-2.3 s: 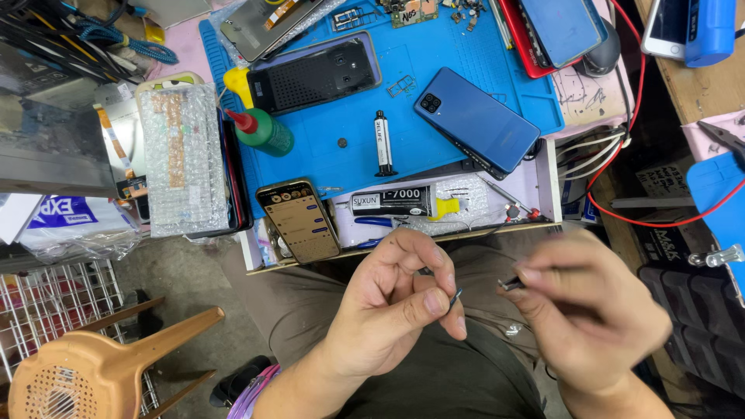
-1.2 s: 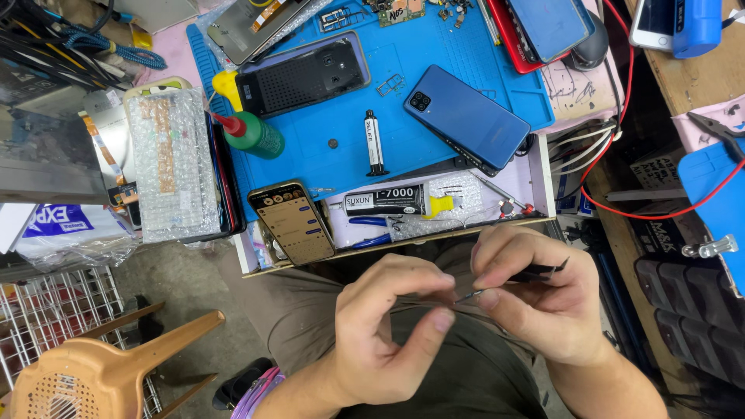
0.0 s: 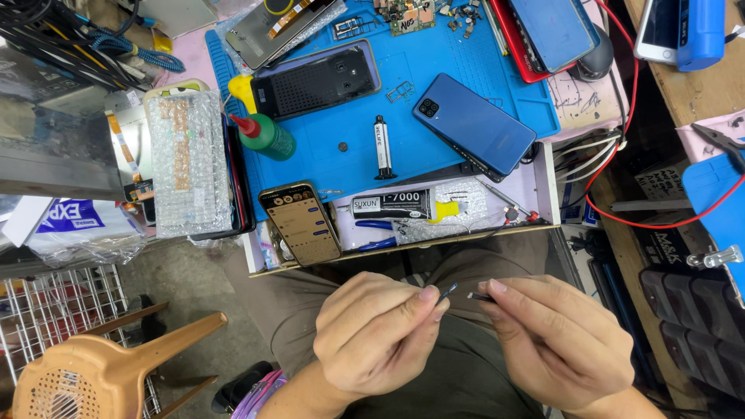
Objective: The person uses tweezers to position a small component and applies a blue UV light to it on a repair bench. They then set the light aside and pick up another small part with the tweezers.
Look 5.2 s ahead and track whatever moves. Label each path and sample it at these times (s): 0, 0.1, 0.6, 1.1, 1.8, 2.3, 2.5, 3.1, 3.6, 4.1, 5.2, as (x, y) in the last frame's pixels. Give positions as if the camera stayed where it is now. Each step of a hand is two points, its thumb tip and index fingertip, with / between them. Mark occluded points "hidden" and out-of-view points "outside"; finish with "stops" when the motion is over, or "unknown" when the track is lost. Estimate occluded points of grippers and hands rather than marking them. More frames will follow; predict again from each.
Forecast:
black curved tweezers: (485, 297) (486, 297) (493, 289) (473, 291) (475, 289) (470, 291) (470, 295) (469, 296) (469, 296) (468, 297) (479, 307)
small thin blue phone component: (448, 291) (450, 288) (457, 306) (452, 306) (451, 311) (450, 310) (451, 311) (452, 315) (451, 315) (451, 316) (445, 282)
left hand: (447, 299)/(432, 289) (446, 298)/(434, 289) (436, 298)/(441, 286) (433, 299)/(442, 287) (444, 306)/(444, 295) (438, 303)/(441, 289) (438, 304)/(441, 291) (441, 306)/(442, 293) (440, 307)/(442, 295) (439, 308)/(443, 296) (438, 289)/(425, 270)
right hand: (485, 291)/(501, 277) (500, 282)/(506, 274) (518, 277)/(498, 268) (506, 271)/(475, 270) (501, 268)/(477, 265) (493, 267)/(472, 269) (500, 279)/(472, 268) (494, 277)/(469, 272) (491, 278)/(468, 272) (487, 280)/(468, 275) (484, 312)/(473, 301)

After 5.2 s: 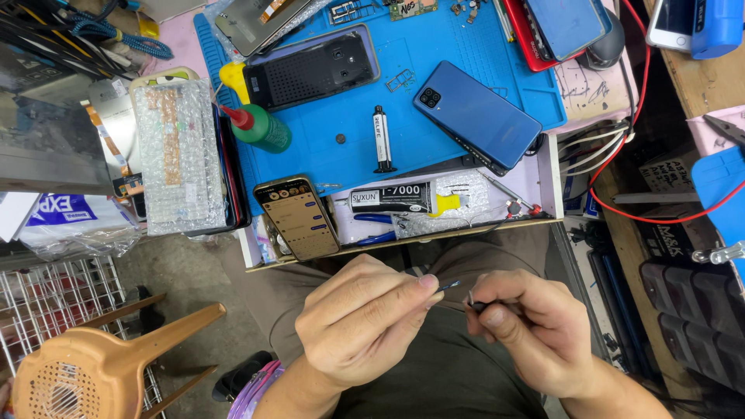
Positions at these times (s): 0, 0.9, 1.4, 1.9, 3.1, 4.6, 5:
black curved tweezers: (482, 306) (480, 305) (487, 305) (480, 297) (473, 294) (502, 264) (491, 277)
small thin blue phone component: (449, 285) (454, 295) (453, 293) (452, 284) (459, 298) (447, 288) (445, 286)
left hand: (441, 292)/(429, 274) (441, 300)/(432, 281) (439, 299)/(430, 281) (443, 297)/(428, 282) (451, 310)/(437, 298) (435, 291)/(425, 276) (433, 289)/(423, 275)
right hand: (487, 312)/(475, 300) (482, 309)/(475, 297) (489, 312)/(483, 297) (476, 297)/(477, 279) (473, 289)/(473, 279) (509, 277)/(492, 249) (506, 282)/(484, 263)

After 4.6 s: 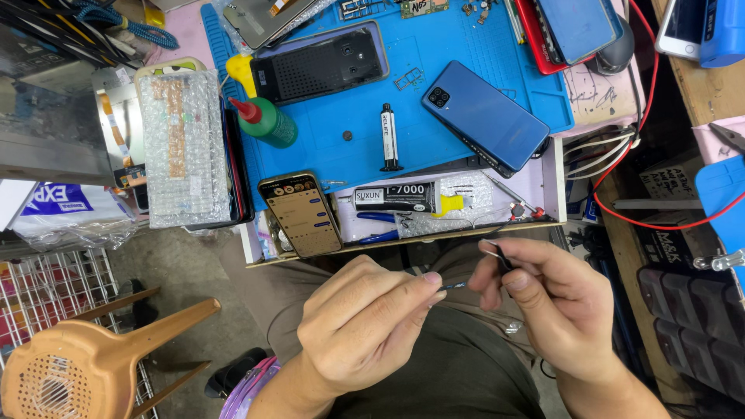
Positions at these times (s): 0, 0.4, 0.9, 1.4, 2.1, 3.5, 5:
black curved tweezers: (504, 263) (492, 276) (499, 287) (516, 297) (531, 309) (473, 209) (434, 193)
small thin blue phone component: (453, 285) (450, 283) (462, 299) (464, 302) (465, 309) (353, 257) (330, 249)
left hand: (440, 289)/(431, 273) (437, 286)/(429, 271) (441, 302)/(440, 283) (448, 308)/(444, 287) (456, 318)/(444, 301) (342, 260)/(330, 255) (316, 252)/(305, 244)
right hand: (511, 276)/(494, 248) (507, 281)/(486, 262) (472, 307)/(478, 287) (473, 302)/(479, 291) (475, 313)/(484, 298) (470, 213)/(465, 194) (428, 187)/(416, 166)

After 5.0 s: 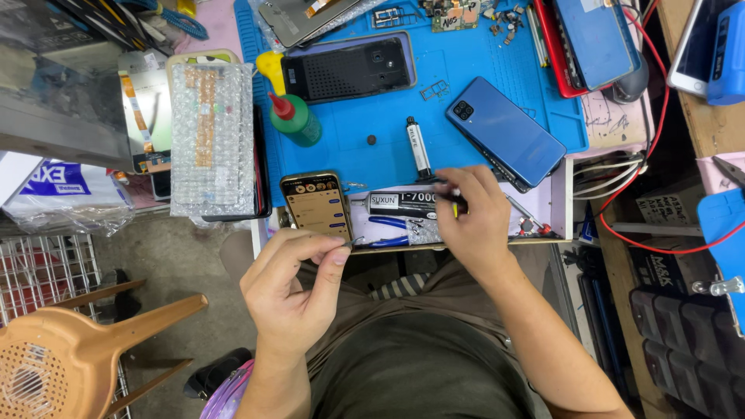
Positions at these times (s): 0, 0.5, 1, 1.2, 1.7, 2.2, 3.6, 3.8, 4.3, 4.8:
black curved tweezers: (454, 199) (376, 211) (365, 200) (388, 208) (468, 240) (476, 258) (478, 279) (477, 291) (489, 268) (484, 271)
small thin blue phone component: (357, 246) (331, 247) (330, 245) (326, 239) (394, 274) (408, 251) (426, 263) (424, 267) (414, 261) (421, 263)
small clear plastic sleeve with a tiny part: (356, 185) (356, 185) (358, 181) (359, 179) (405, 232) (416, 253) hidden hidden hidden hidden
left hand: (343, 247)/(334, 238) (322, 254)/(309, 245) (320, 253)/(307, 244) (315, 246)/(305, 239) (387, 279)/(379, 267) (392, 251)/(391, 245) (410, 265)/(402, 262) (409, 268)/(398, 263) (405, 265)/(388, 260) (412, 266)/(399, 260)
right hand: (447, 193)/(439, 171) (373, 205)/(360, 183) (368, 192)/(373, 182) (376, 187)/(374, 191) (423, 239)/(417, 246) (429, 258)/(425, 260) (426, 281)/(422, 270) (427, 285)/(421, 278) (436, 276)/(424, 275) (433, 283)/(435, 276)

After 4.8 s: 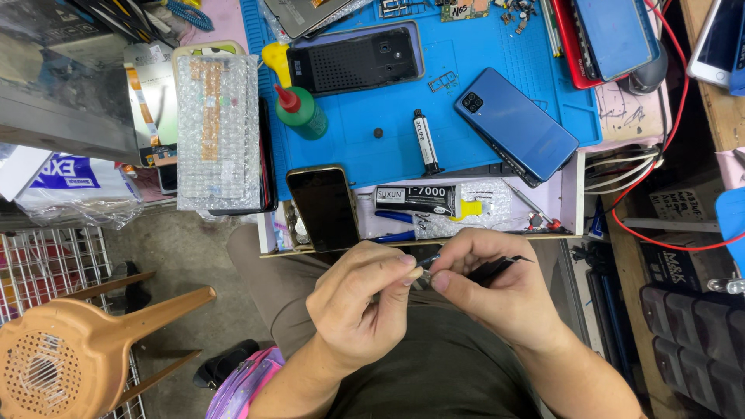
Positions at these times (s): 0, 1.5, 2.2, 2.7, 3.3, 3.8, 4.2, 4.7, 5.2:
black curved tweezers: (490, 270) (521, 360) (466, 191) (408, 139) (453, 112) (447, 128) (455, 120) stops
small thin blue phone component: (427, 262) (442, 291) (435, 287) (362, 268) (357, 264) (377, 264) (378, 262) hidden hidden
small clear plastic sleeve with a tiny part: hidden (460, 291) (429, 174) hidden hidden hidden hidden hidden hidden
left hand: (418, 264)/(405, 258) (431, 291)/(428, 281) (422, 285)/(415, 277) (350, 272)/(337, 266) (347, 267)/(335, 261) (367, 266)/(358, 260) (362, 266)/(356, 261) unknown
right hand: (438, 282)/(440, 275) (469, 292)/(486, 286) (443, 180)/(447, 169) (395, 146)/(401, 143) (441, 121)/(438, 101) (442, 134)/(451, 121) (480, 151)/(483, 152) outside outside

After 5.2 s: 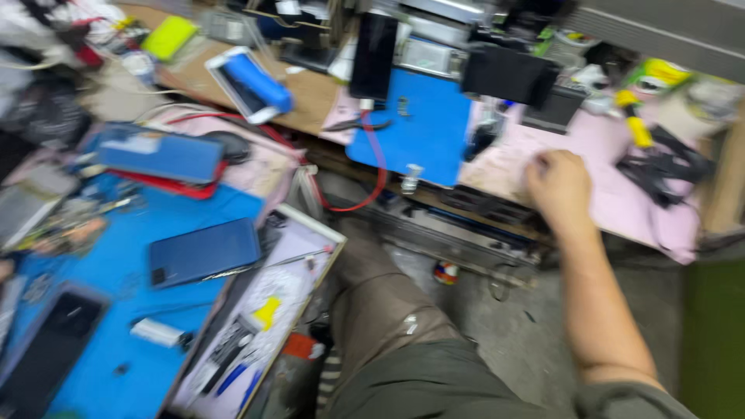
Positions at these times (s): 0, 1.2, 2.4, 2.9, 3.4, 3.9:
left hand: (187, 364)/(179, 366) outside outside outside outside outside
right hand: (542, 169)/(547, 163) (433, 172)/(453, 175) outside outside outside (228, 411)/(214, 407)

